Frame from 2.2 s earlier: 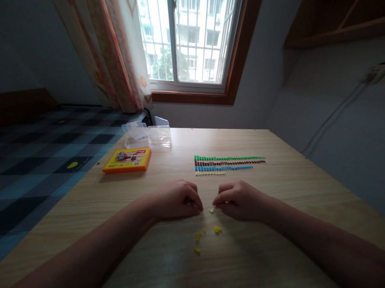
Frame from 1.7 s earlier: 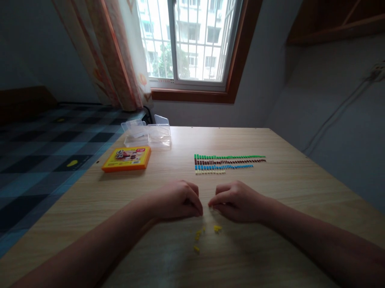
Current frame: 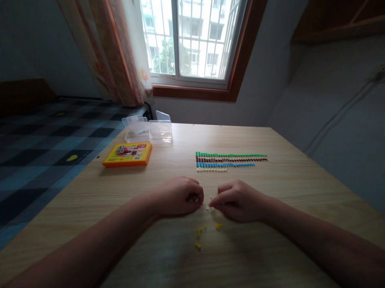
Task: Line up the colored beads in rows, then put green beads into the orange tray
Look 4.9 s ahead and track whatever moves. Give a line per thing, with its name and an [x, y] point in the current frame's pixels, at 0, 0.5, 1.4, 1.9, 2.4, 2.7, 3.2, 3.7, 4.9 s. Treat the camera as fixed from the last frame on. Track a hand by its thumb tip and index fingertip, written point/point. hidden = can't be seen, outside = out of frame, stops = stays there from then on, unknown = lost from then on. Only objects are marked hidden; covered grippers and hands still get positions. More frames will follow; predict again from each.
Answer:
small cream bead: [210, 208] [210, 210] [210, 208] [214, 208] [218, 206] [220, 195] [221, 194] [232, 169] [228, 169]
left hand: [195, 205]/[200, 208] [197, 203]/[202, 205] [198, 207]/[204, 205] [205, 209]/[209, 207] [202, 202]/[206, 206] [200, 190]/[202, 192] [197, 189]/[199, 191] stops
right hand: [219, 208]/[210, 210] [219, 210]/[211, 213] [220, 209]/[211, 212] [221, 209]/[215, 212] [224, 207]/[220, 210] [224, 197]/[221, 199] [225, 195]/[222, 196] [234, 170]/[231, 174] [232, 170]/[227, 172]

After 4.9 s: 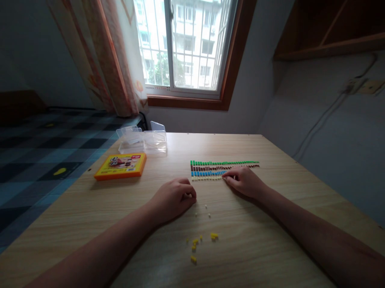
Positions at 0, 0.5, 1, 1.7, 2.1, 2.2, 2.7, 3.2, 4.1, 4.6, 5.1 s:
small cream bead: hidden hidden hidden [204, 199] [204, 199] [205, 199] [222, 194] [228, 178] [224, 177] stops
left hand: [191, 200]/[194, 202] [191, 199]/[194, 202] [192, 196]/[197, 198] [188, 193]/[194, 194] stops
right hand: [227, 178]/[222, 180] [227, 178]/[222, 180] [215, 195]/[207, 196] [212, 200]/[206, 202] [212, 200]/[204, 200] [212, 202]/[204, 202] [227, 194]/[224, 200] [231, 179]/[228, 183] [226, 176]/[222, 178] [226, 177]/[222, 178] [223, 177]/[220, 180]

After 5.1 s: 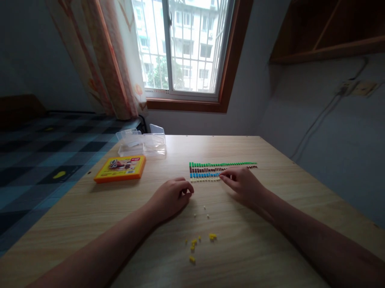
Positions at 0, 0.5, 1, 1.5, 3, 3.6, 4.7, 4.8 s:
small cream bead: [195, 215] [195, 217] [217, 189] [225, 179] stops
right hand: [221, 178]/[218, 181] [202, 221]/[196, 221] [221, 190]/[220, 195] [228, 180]/[225, 183] [226, 178]/[220, 180] [227, 178]/[222, 181] [207, 207]/[204, 210] [207, 205]/[204, 208]

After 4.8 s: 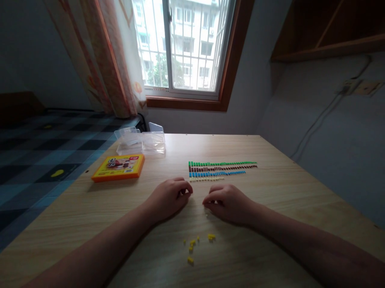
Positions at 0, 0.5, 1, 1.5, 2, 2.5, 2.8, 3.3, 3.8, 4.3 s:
small cream bead: [204, 205] [215, 199] [216, 194] [216, 194] [214, 204] [217, 202] [216, 203] [218, 189] [227, 179] [226, 178]
right hand: [206, 205]/[204, 208] [217, 199]/[213, 200] [216, 195]/[218, 196] [217, 195]/[219, 197] [216, 206]/[214, 207] [222, 200]/[217, 203] [220, 202]/[216, 205] [219, 190]/[218, 193] [228, 181]/[226, 184] [228, 178]/[225, 181]

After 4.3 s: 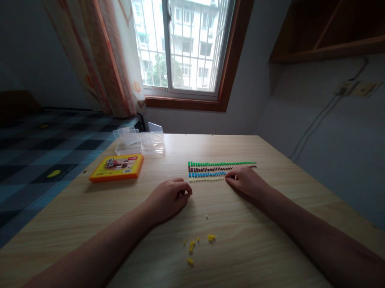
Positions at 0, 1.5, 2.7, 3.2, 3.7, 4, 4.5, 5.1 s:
small cream bead: [207, 217] [207, 217] [220, 181] [218, 185] [222, 189] [223, 189] [228, 180] [230, 181]
right hand: [227, 179]/[225, 182] [230, 179]/[223, 180] [221, 184]/[221, 184] [221, 185]/[223, 187] [224, 190]/[221, 188] [225, 190]/[223, 189] [233, 181]/[233, 186] [232, 181]/[232, 187]

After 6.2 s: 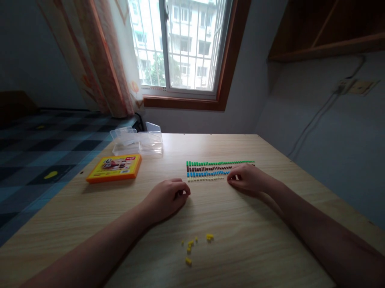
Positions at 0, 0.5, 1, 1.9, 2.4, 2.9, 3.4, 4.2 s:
yellow bead: [211, 236] [211, 236] [211, 236] [211, 236] [212, 238] [211, 237] [211, 228] [202, 203]
left hand: [183, 196]/[188, 198] [182, 196]/[188, 198] [183, 196]/[188, 198] [187, 206]/[186, 209] [187, 229]/[175, 224] [192, 227]/[174, 225] [191, 226]/[174, 224] [189, 218]/[187, 216]
right hand: [232, 181]/[230, 184] [232, 179]/[229, 182] [230, 178]/[225, 181] [218, 201]/[213, 205] [219, 238]/[211, 242] [216, 237]/[213, 238] [218, 226]/[215, 231] [213, 204]/[212, 208]

